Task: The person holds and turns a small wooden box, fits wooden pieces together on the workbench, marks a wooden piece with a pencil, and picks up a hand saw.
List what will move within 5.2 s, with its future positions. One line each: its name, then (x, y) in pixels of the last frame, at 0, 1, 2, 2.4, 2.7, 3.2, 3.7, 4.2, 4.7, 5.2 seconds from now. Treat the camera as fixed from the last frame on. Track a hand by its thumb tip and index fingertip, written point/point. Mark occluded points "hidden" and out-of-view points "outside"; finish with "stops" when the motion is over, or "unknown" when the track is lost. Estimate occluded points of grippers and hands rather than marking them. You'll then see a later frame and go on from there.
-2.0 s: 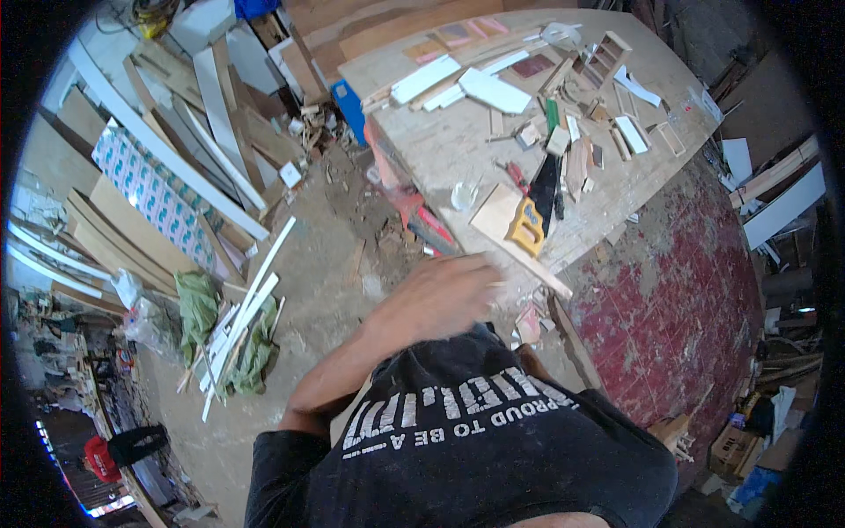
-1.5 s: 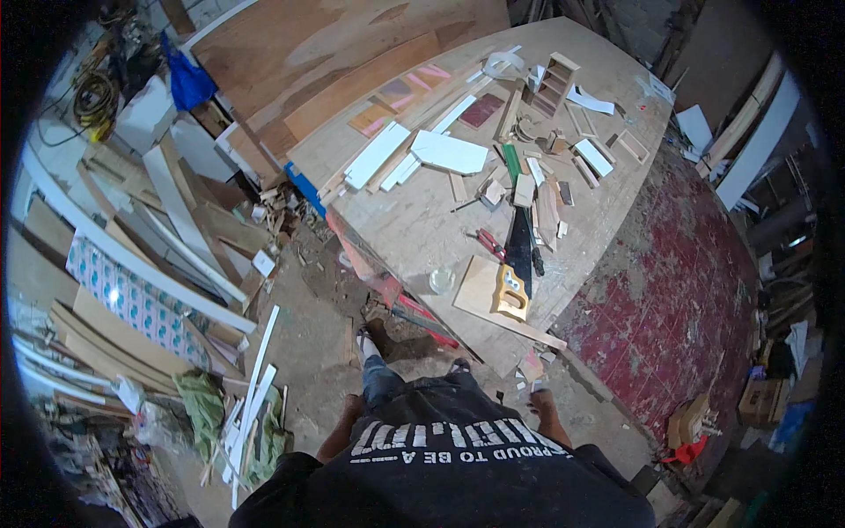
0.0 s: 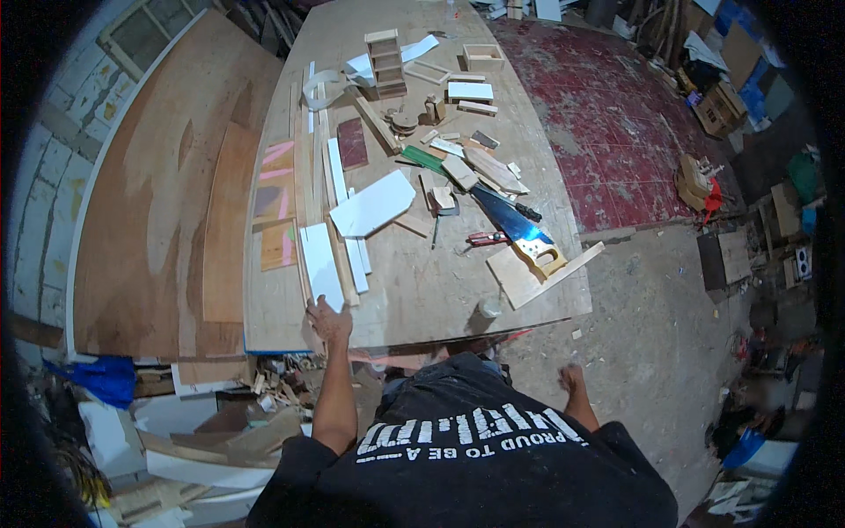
plywood board with one white face and cut corners: (374, 205) (374, 205) (364, 172) (355, 176) stops
short wooden slat: (411, 226) (411, 226) (411, 226) (411, 226) (416, 239) (426, 261) (395, 263) (389, 257) stops
short wooden slat: hidden hidden (412, 218) (412, 218) (417, 229) (426, 251) (400, 270) (394, 262) (390, 253) (385, 252)
left hand: (358, 302)/(334, 292) (372, 273)/(334, 241) (354, 286)/(335, 250) (357, 286)/(335, 249) (359, 287)/(332, 250) (365, 278)/(331, 245) (396, 260)/(408, 254) (384, 254)/(399, 243) (395, 260)/(383, 223) (377, 251)/(370, 229)
right hand: (573, 374)/(572, 375) (447, 274)/(451, 257) (393, 169)/(392, 165) (382, 181)/(384, 176) (414, 248)/(414, 220) (425, 234)/(429, 228) (400, 242)/(413, 225) (399, 248)/(405, 239) (398, 272)/(400, 248) (397, 279)/(401, 255)

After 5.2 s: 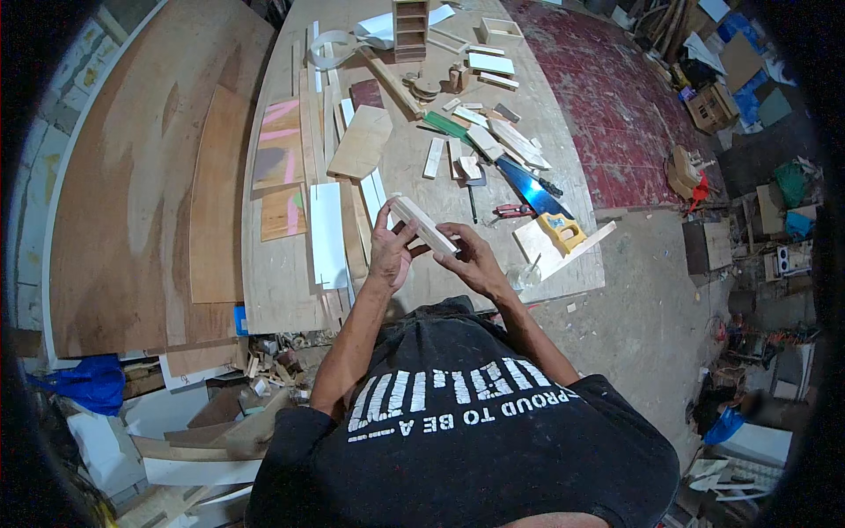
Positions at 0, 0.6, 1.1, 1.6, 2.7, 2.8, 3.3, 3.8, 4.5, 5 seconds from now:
short wooden slat: (421, 227) (406, 225) (366, 272) (326, 298) (389, 218) (385, 222) (355, 234) (343, 264) (364, 250) (411, 261)
short wooden slat: (426, 224) (412, 224) (372, 273) (337, 297) (411, 240) (408, 245) (380, 246) (370, 263) (390, 256) (426, 261)
short wooden slat: (433, 157) (433, 157) (433, 157) (411, 166) (419, 204) (419, 204) (419, 204) (416, 202) (420, 258) (448, 252)
short wooden slat: (456, 157) (456, 157) (456, 157) hidden (417, 231) (413, 235) (393, 243) (385, 265) (399, 250) (434, 255)
left hand: (417, 223)/(400, 199) (409, 226)/(404, 212) (361, 272)/(352, 259) (317, 298)/(318, 281) (399, 241)/(404, 224) (402, 241)/(404, 226) (379, 247)/(373, 233) (374, 270)/(354, 260) (388, 254)/(376, 242) (430, 257)/(414, 250)
right hand: (439, 254)/(439, 228) (437, 256)/(432, 228) (445, 204)/(447, 191) (423, 178)/(424, 163) (431, 235)/(434, 226) (427, 239)/(431, 229) (438, 240)/(432, 237) (433, 223)/(432, 208) (430, 253)/(419, 240) (452, 254)/(447, 255)

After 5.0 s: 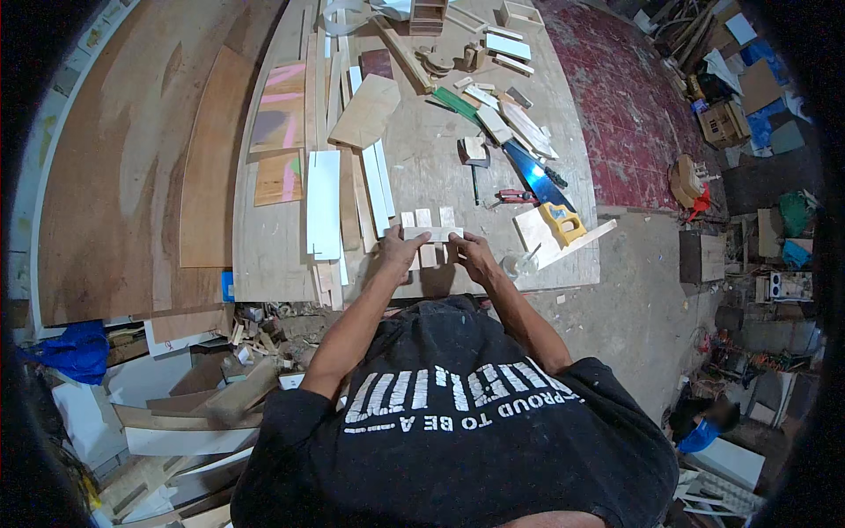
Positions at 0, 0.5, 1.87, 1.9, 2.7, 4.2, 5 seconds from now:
short wooden slat: (449, 232) (464, 235) (466, 224) (467, 222) (458, 243) stops
left hand: (429, 234)/(413, 226) (423, 238)/(413, 234) (419, 253)/(417, 237) (419, 253)/(418, 236) (416, 252)/(418, 235) (421, 272)/(404, 243) (408, 229)/(402, 224)
right hand: (452, 234)/(447, 235) (463, 241)/(464, 240) (441, 261)/(426, 222) (442, 261)/(427, 221) (465, 266)/(459, 215) (460, 232)/(453, 224) (461, 233)/(463, 232)

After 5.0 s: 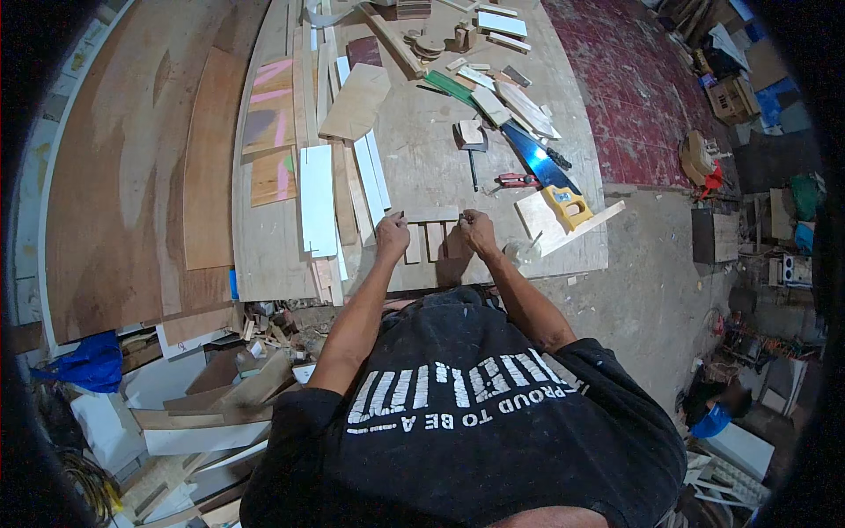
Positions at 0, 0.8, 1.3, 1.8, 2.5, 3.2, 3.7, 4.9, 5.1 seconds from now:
left hand: (406, 218)/(400, 214) (413, 230)/(405, 202) (414, 247)/(414, 202) (415, 245)/(413, 203) (412, 221)/(403, 218) (413, 236)/(398, 215) (418, 265)/(409, 243) (439, 250)/(427, 222) (443, 256)/(425, 228)
right hand: (462, 219)/(464, 218) (453, 227)/(449, 197) (445, 241)/(430, 204) (447, 241)/(432, 205) (457, 213)/(461, 214) (457, 234)/(457, 224) (451, 267)/(436, 257) (553, 159)/(559, 149) (541, 140)/(545, 124)

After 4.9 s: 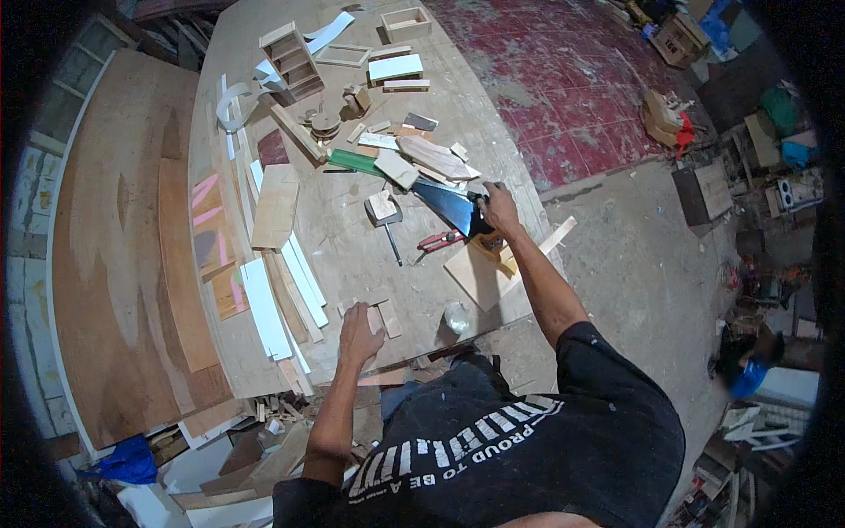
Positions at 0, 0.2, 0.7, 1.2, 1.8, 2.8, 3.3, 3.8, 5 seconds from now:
wide rectangular wooden block: (396, 168) (396, 168) (396, 168) (396, 168) (396, 168) (396, 168) (396, 168) (418, 155) (443, 261)
pale plank with a pointed end: (438, 158) (438, 158) (438, 158) (438, 158) (438, 158) (454, 130) (472, 140) stops
tiny pale wooden block: (459, 152) (467, 155) (528, 164) (556, 212) (556, 212) hidden hidden hidden hidden
left hand: (383, 330)/(366, 306) (388, 334)/(367, 311) (381, 333)/(358, 307) (380, 333)/(362, 308) (387, 329)/(365, 302) (390, 330)/(367, 304) (385, 334)/(363, 308) (388, 331)/(365, 306) (367, 317)/(364, 305)
right hand: (480, 200)/(484, 187) (464, 184)/(464, 165) (523, 169)/(529, 155) (555, 239)/(555, 239) (560, 222)/(566, 223) (476, 151)/(476, 139) (448, 175)/(449, 161) (432, 166)/(429, 165) (471, 255)/(475, 241)

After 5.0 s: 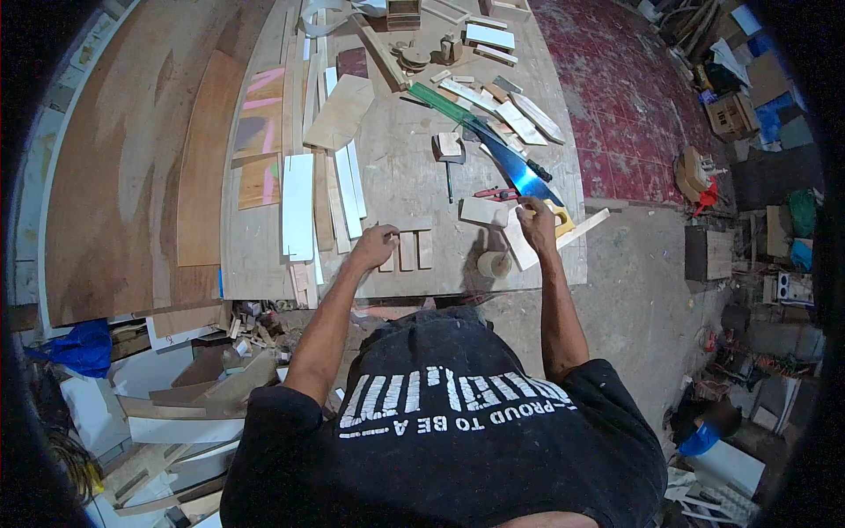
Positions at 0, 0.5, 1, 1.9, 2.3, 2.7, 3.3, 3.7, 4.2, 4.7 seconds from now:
short wooden slat: (387, 256) (387, 256) (387, 256) (387, 256) (381, 243) (390, 234) (401, 231) (402, 232) (388, 247) (381, 255)
short wooden slat: (425, 247) (425, 247) (425, 247) (425, 247) (423, 236) (423, 233) (418, 231) (421, 233) (413, 239) (392, 240)
short wooden slat: (405, 224) (405, 224) (402, 224) (433, 208) stops
left hand: (397, 243)/(394, 232) (375, 261)/(367, 265) (388, 271)/(377, 262) (390, 265)/(372, 259) (391, 264)/(372, 252) (398, 255)/(389, 250) (411, 245)/(408, 242) (410, 248)/(407, 241) (397, 255)/(394, 248) (387, 250)/(390, 244)
right hand: (516, 211)/(521, 200) (450, 239)/(448, 229) (423, 232)/(416, 215) (439, 235)/(438, 222) (433, 264)/(420, 250) (429, 253)/(432, 235) (421, 253)/(423, 227) (417, 255)/(422, 231) (414, 256)/(424, 244) (407, 248)/(408, 248)

